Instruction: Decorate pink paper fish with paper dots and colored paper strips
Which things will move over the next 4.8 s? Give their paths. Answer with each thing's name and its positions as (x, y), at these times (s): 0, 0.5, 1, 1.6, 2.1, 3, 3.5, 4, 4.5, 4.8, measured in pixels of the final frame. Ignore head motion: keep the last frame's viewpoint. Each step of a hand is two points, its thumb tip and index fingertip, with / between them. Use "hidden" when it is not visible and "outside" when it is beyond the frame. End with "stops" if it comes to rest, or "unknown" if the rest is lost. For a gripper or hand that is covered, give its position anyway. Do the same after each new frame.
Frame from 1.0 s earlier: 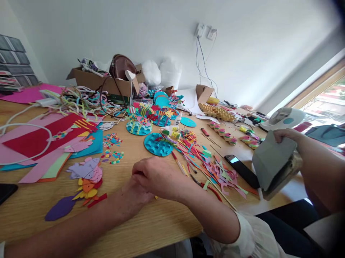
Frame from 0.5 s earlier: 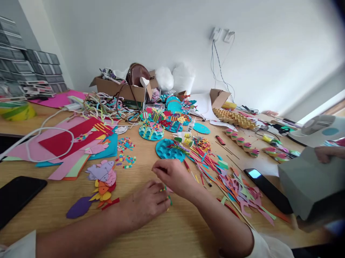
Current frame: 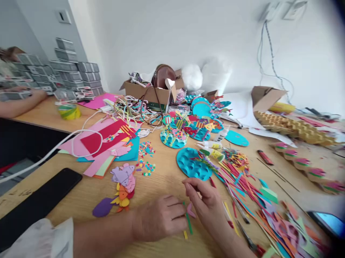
pink paper fish with green and yellow stripes: (188, 214) (188, 214) (188, 214) (188, 214) (188, 214) (180, 212) (177, 197) (173, 187) stops
left hand: (184, 225)/(182, 224) (183, 217)/(189, 215) (172, 194)/(180, 194) (158, 209)/(165, 212) (163, 205)/(167, 206) (160, 204)/(167, 196) (167, 202)/(167, 187) (154, 190)/(165, 188) (167, 197)/(175, 199) (176, 208)/(182, 205)
right hand: (186, 184)/(182, 186) (183, 185)/(177, 185) (194, 180)/(188, 178) (193, 206)/(189, 205) (192, 207)/(191, 208) (192, 211)/(189, 214) (187, 190)/(188, 193) (183, 185)/(181, 182) (186, 186)/(183, 191) (184, 187)/(181, 195)

